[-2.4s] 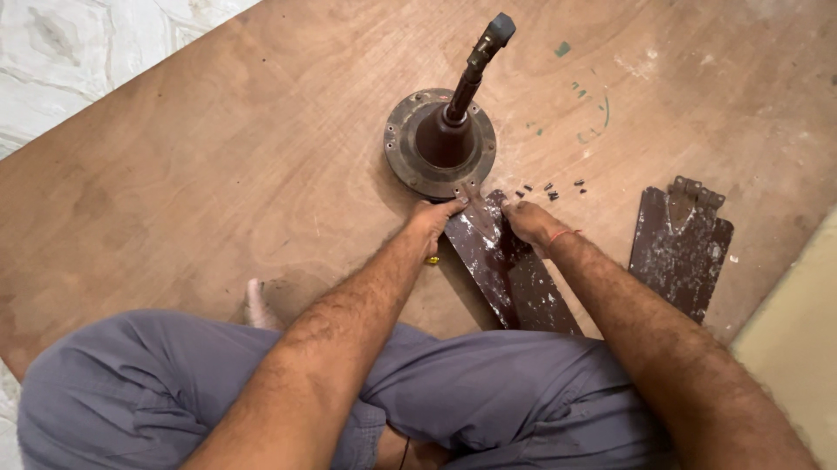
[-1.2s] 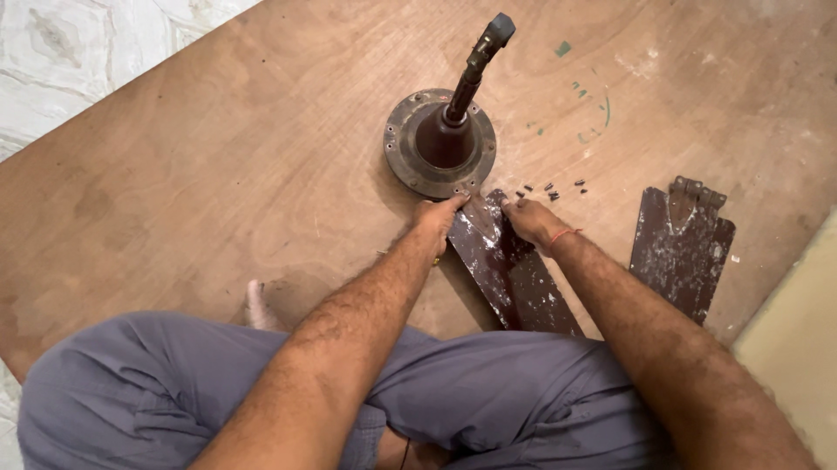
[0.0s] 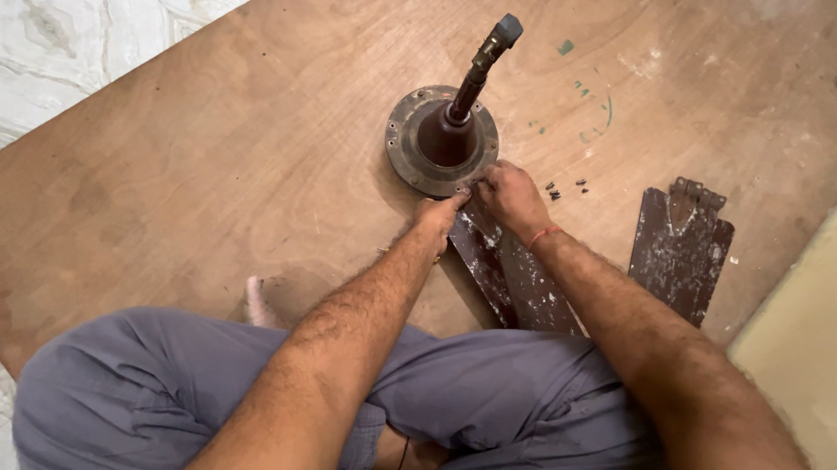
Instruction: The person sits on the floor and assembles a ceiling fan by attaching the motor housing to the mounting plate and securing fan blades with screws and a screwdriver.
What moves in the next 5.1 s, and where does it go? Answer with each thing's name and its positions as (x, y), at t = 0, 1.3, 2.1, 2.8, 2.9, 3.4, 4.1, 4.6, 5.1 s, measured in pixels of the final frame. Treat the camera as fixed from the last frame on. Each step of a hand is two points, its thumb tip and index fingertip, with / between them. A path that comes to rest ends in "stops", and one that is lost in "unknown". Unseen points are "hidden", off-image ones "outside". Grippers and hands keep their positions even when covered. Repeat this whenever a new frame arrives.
brown ceiling fan motor with downrod: (445, 136) (445, 136) (445, 136) (449, 133) (450, 133) (453, 125) (455, 121) (460, 105) (455, 110)
paint-speckled brown fan blade: (513, 272) (514, 270) (511, 271) (510, 269) (510, 270) (513, 264) (512, 263) (513, 256) (506, 256)
left hand: (468, 190)/(461, 203) (471, 190)/(464, 199) (469, 191)/(465, 202) (440, 188)/(415, 181) (446, 181)/(419, 158) (469, 155)/(427, 97) (468, 144)/(428, 101) (473, 129)/(433, 83) (472, 154)/(424, 89)
right hand: (481, 185)/(483, 178) (473, 181)/(477, 173) (472, 184)/(483, 182) (476, 184)/(483, 170) (478, 182)/(482, 170) (475, 176)/(480, 170) (476, 171)/(486, 169) (475, 156)/(487, 152) (476, 156)/(485, 156)

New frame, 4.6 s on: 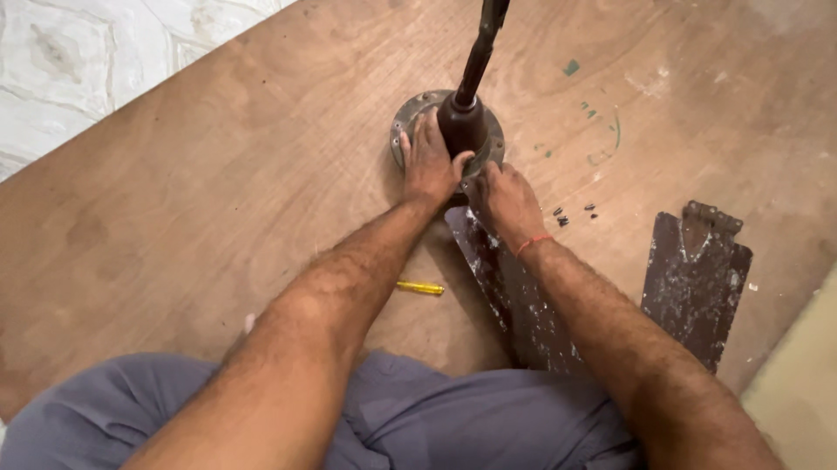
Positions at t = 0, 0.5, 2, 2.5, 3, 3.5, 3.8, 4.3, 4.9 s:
left hand: (471, 153)/(429, 108) (470, 179)/(420, 115) (465, 185)/(422, 112) stops
right hand: (473, 182)/(485, 178) (474, 182)/(483, 182) (478, 184)/(479, 179) (478, 177)/(493, 189) (536, 208)/(535, 207) (522, 205)/(523, 203) (516, 221)/(509, 208) (515, 192)/(509, 193) (518, 196)/(510, 199)

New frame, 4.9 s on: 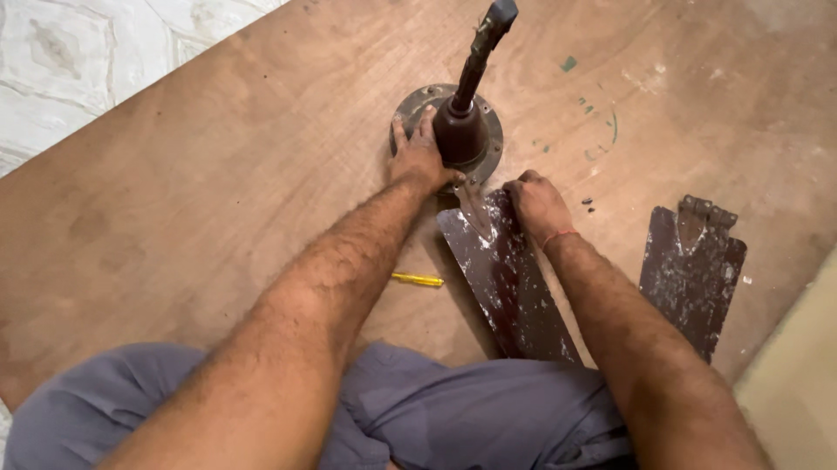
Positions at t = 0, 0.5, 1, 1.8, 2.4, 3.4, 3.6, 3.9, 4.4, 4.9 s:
small yellow screwdriver: (416, 279) (416, 279) (416, 279) (416, 279) (416, 279) (416, 279) (416, 279) (416, 279) (416, 279) (450, 219)
right hand: (518, 190)/(510, 193) (523, 184)/(519, 182) (466, 188)/(463, 176) (464, 187)/(464, 179) (462, 187)/(459, 185) (460, 188)/(460, 184) (457, 190)/(463, 186) (458, 191)/(462, 182) (421, 266)/(423, 253) (457, 222)/(452, 213)

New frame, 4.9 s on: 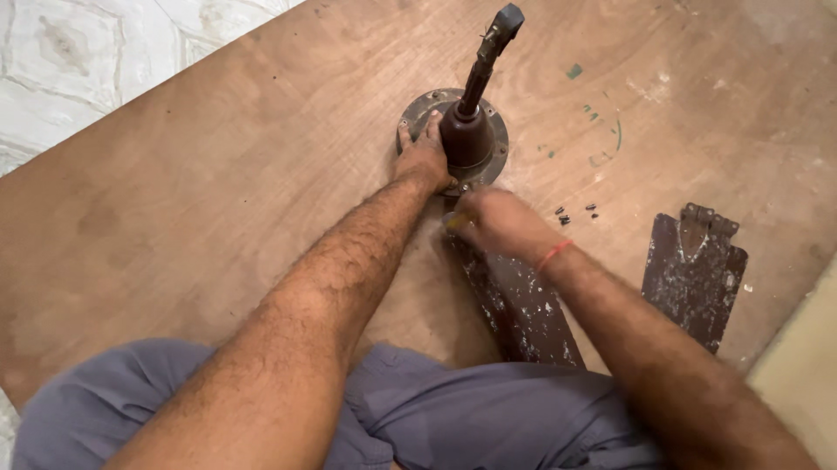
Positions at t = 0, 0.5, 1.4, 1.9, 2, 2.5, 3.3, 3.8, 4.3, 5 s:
small yellow screwdriver: (456, 222) (481, 181) (481, 184) (479, 188) (479, 185) (476, 184) (478, 183) (478, 184) (476, 186) (483, 182)
right hand: (462, 225)/(457, 216) (498, 176)/(488, 175) (495, 183)/(485, 174) (476, 187)/(491, 177) (483, 183)/(495, 177) (483, 180)/(492, 174) (485, 182)/(489, 172) (483, 180)/(494, 176) (481, 176)/(500, 178) (496, 177)/(491, 172)

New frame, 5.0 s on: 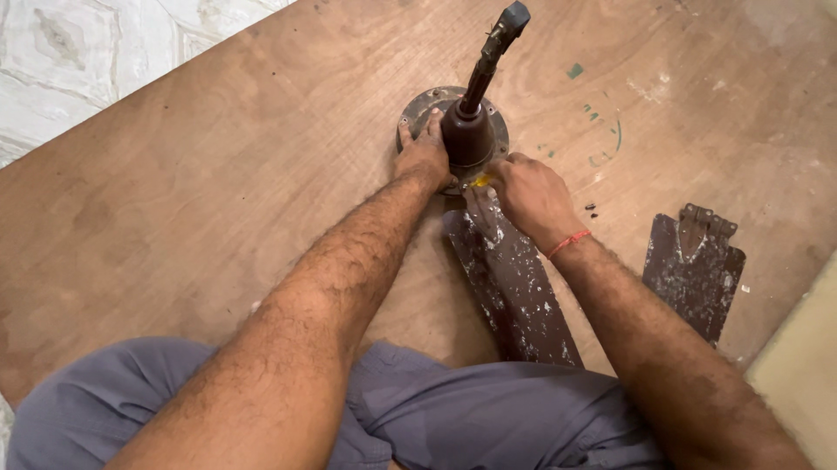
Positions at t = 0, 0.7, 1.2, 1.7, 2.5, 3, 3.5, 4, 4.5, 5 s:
small yellow screwdriver: (481, 181) (477, 183) (478, 183) (479, 182) (477, 187) (476, 182) (479, 182) (478, 181) (475, 182) (469, 197)
right hand: (494, 177)/(489, 172) (509, 178)/(482, 175) (504, 186)/(482, 184) (498, 183)/(486, 180) (485, 180)/(501, 184) (486, 182)/(500, 187) (494, 180)/(485, 174) (502, 178)/(479, 171) (480, 184)/(491, 185) (478, 185)/(499, 194)

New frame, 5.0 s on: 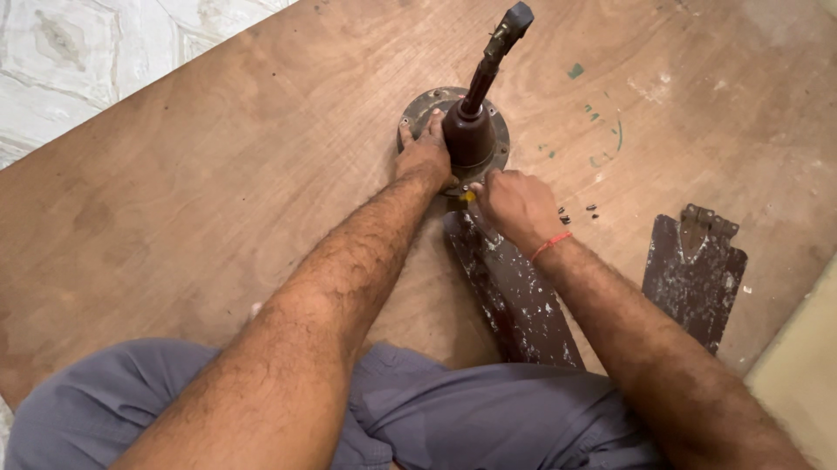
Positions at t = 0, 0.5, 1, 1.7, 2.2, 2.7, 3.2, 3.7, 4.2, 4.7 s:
small yellow screwdriver: (468, 196) (480, 178) (481, 180) (473, 185) (468, 188) (481, 182) stops
right hand: (478, 184)/(498, 193) (490, 174)/(498, 172) (491, 173)/(494, 172) (477, 178)/(494, 182) (478, 186)/(500, 192) (503, 182)/(486, 174) (499, 184)/(476, 175) (498, 185)/(479, 172) stops

